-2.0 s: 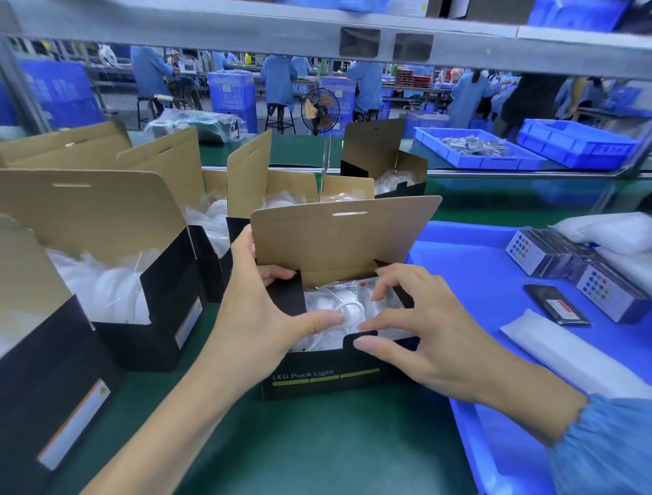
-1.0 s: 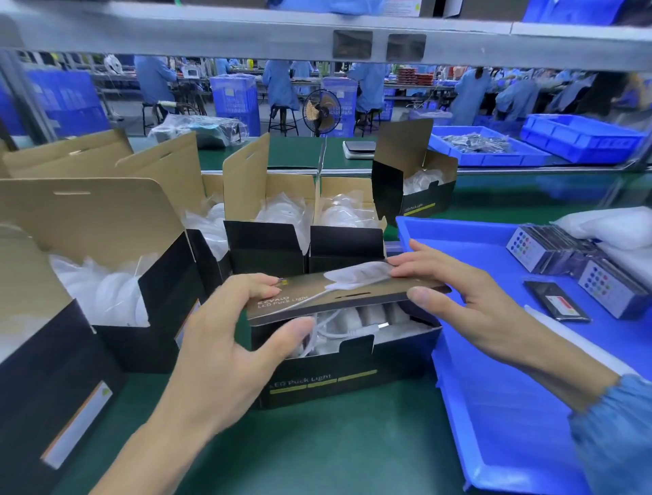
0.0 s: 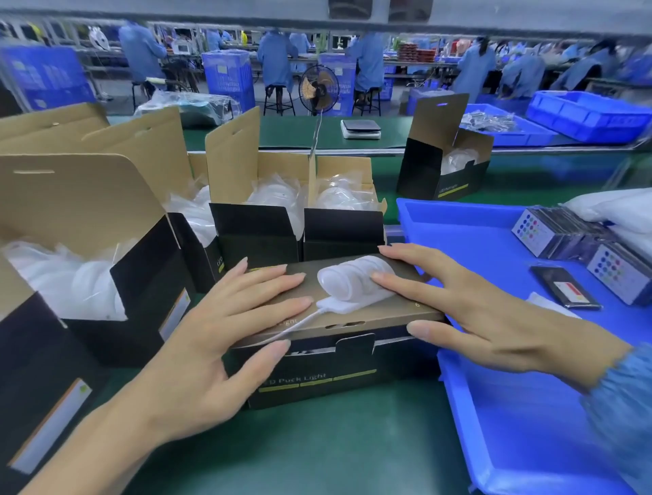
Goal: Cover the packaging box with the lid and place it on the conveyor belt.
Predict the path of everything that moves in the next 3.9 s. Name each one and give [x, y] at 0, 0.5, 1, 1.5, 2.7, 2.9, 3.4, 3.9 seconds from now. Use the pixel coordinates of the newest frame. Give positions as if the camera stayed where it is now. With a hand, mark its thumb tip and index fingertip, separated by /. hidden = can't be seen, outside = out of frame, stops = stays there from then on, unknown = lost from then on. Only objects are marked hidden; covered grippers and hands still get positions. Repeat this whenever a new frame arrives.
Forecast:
black LED puck light box: [336, 329] [333, 326] [325, 323] [321, 326] [318, 331] [317, 329] [304, 324] [307, 330]
left hand: [285, 338]/[310, 298] [292, 335]/[317, 306] [303, 349]/[320, 306] [302, 350]/[318, 315] [309, 349]/[320, 318] [309, 347]/[320, 317] stops
right hand: [406, 321]/[371, 273] [400, 323]/[368, 274] [389, 340]/[356, 282] [384, 336]/[360, 290] [349, 352]/[350, 320] [347, 352]/[337, 328] [351, 343]/[359, 346] [339, 342]/[326, 281]

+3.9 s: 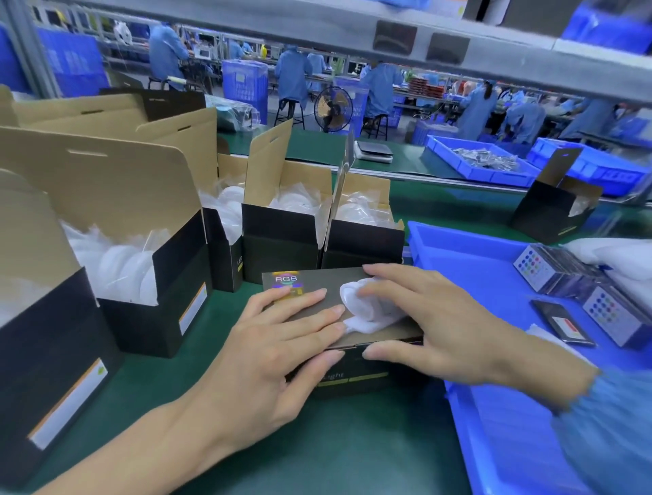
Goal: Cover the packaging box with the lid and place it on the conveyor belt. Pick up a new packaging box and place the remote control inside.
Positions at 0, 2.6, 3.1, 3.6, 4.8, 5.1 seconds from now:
black LED puck light box: [346, 331] [507, 183] stops
black LED puck light box: [364, 230] [327, 305] [326, 299] [326, 301] [342, 304] [342, 304]
remote controls with colored buttons: [534, 268] hidden [528, 269] [529, 266] [320, 259] [308, 266]
left hand: [336, 348]/[345, 327] [255, 233]/[270, 220] [264, 237]/[271, 220] [259, 242]/[272, 222] [262, 244]/[281, 233] [264, 242]/[280, 232]
right hand: [362, 348]/[349, 290] [487, 234]/[459, 257] [527, 293]/[547, 274] [555, 287]/[557, 276] [345, 244]/[332, 237] [335, 251]/[321, 244]

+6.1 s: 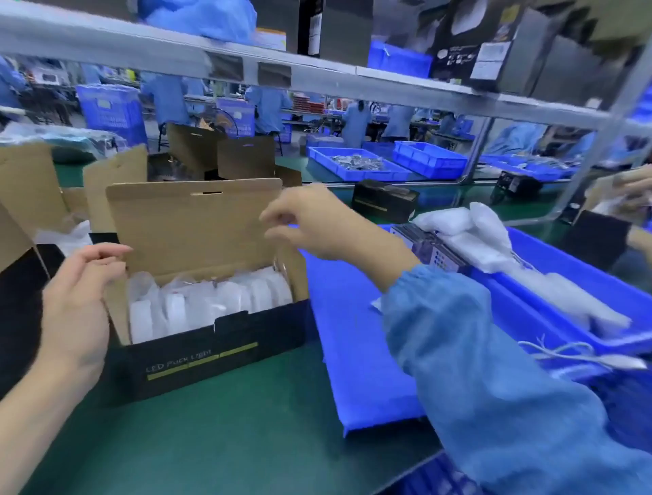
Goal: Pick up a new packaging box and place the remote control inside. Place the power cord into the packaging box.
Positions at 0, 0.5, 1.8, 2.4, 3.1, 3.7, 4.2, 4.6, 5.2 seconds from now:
black LED puck light box: [209, 306] [225, 299] [225, 299] [225, 299] [225, 299] [219, 296] [229, 294] [241, 296] [242, 298]
remote controls with colored buttons: [245, 261] [245, 261] [245, 261] [245, 261] [245, 261] [245, 261] [245, 261] [259, 266] hidden
white wrapped power cord: [378, 304] [407, 276] [223, 287] [210, 293] [221, 302] [214, 301] [225, 310] stops
left hand: [119, 261]/[136, 249] [144, 273]/[140, 227] [152, 271]/[147, 258] [133, 272]/[154, 261] [128, 360]/[174, 342] [150, 284]/[163, 251] [145, 313]/[159, 261] [155, 307]/[168, 270] [191, 298]/[191, 255]
right hand: [273, 236]/[268, 233] [415, 298]/[408, 277] [272, 300]/[249, 276] [258, 298]/[261, 300] [251, 297]/[228, 316] [264, 342]/[259, 316] [223, 331]/[236, 298] [256, 276]/[273, 271] [308, 263]/[289, 255]

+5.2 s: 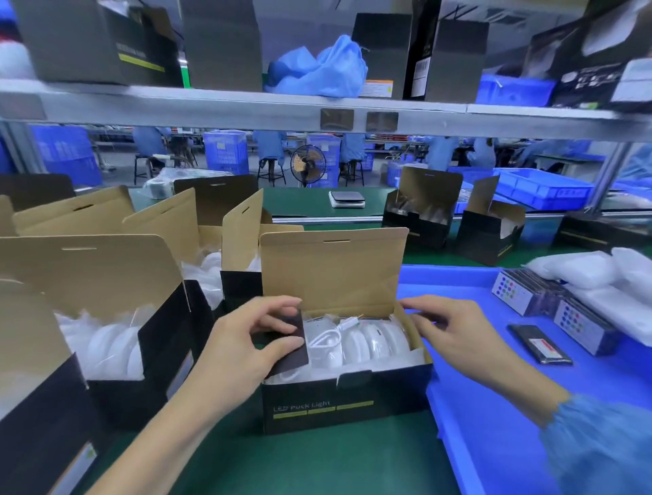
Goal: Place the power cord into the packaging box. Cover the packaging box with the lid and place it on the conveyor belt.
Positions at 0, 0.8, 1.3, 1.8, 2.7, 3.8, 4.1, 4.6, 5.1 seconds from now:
black LED puck light box: [344, 347] [342, 358] [342, 367] [342, 370] [335, 368] [334, 366] [397, 267] [452, 220] [491, 241]
left hand: [299, 342]/[302, 300] [298, 341]/[286, 288] [284, 330]/[293, 329] [303, 390]/[306, 343] [319, 381]/[315, 352] [316, 368]/[326, 345] [253, 315]/[254, 348] [320, 374]/[318, 366] [321, 371]/[315, 359]
right hand: [411, 314]/[392, 304] [368, 337]/[346, 320] [410, 318]/[403, 343] [384, 362]/[366, 323] [371, 361]/[357, 349] [344, 393]/[310, 311] [398, 285]/[374, 211] [429, 214]/[467, 210] [366, 216]/[374, 227]

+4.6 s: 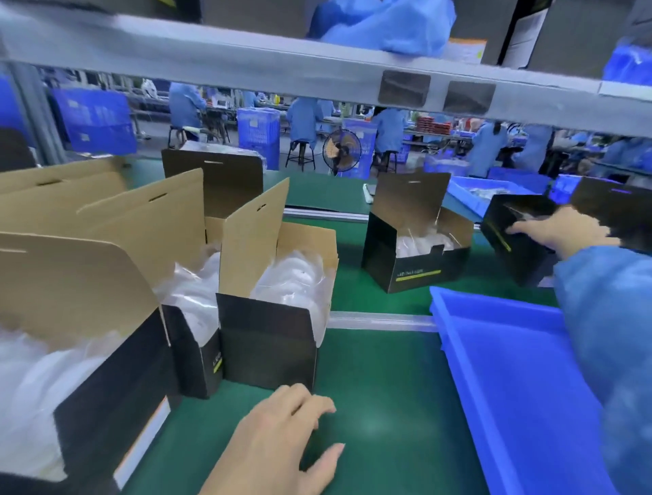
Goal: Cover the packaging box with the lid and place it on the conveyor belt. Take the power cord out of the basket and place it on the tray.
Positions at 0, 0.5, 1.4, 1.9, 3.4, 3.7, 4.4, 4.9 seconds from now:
black LED puck light box: [525, 240] [573, 273] [573, 273] [573, 273] [573, 273] hidden hidden hidden
black LED puck light box: [416, 245] [416, 245] [374, 325] [346, 373] [365, 338] hidden hidden hidden
left hand: [342, 465]/[338, 442] [344, 455]/[335, 428] [326, 404]/[296, 330] outside/[274, 346] unknown
right hand: [501, 231]/[552, 230] [418, 225]/[425, 239] [390, 367]/[392, 336] [376, 471]/[396, 485] unknown

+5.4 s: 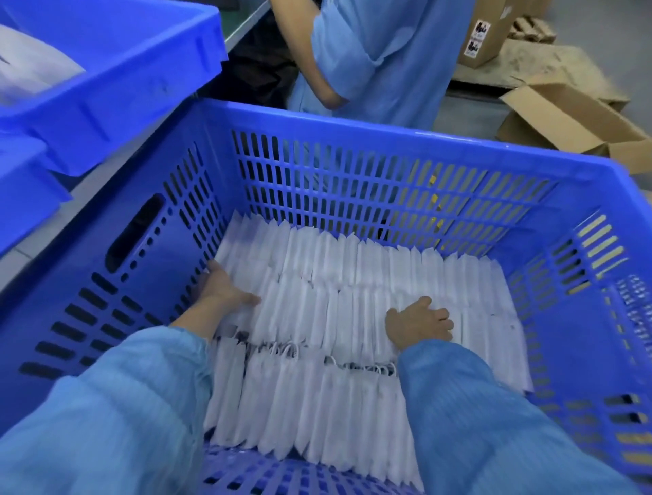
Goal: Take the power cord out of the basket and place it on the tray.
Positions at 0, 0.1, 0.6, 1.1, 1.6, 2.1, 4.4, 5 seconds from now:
bunch of white wrapped power cords: [316, 316] [315, 316] [318, 317] [319, 316] [323, 313] [326, 315] [329, 315] [332, 314]
left hand: [260, 300]/[207, 259] [260, 299]/[206, 261] [265, 306]/[220, 284] [259, 276]/[216, 275] [259, 258]/[231, 266] [270, 236]/[245, 250] [279, 358]/[254, 343] [272, 350]/[253, 332]
right hand: [397, 312]/[426, 309] [395, 315]/[430, 313] [382, 317]/[428, 319] [385, 311]/[413, 316] [389, 325]/[400, 324] [401, 297]/[401, 313] [383, 373]/[387, 379] [366, 370]/[389, 367]

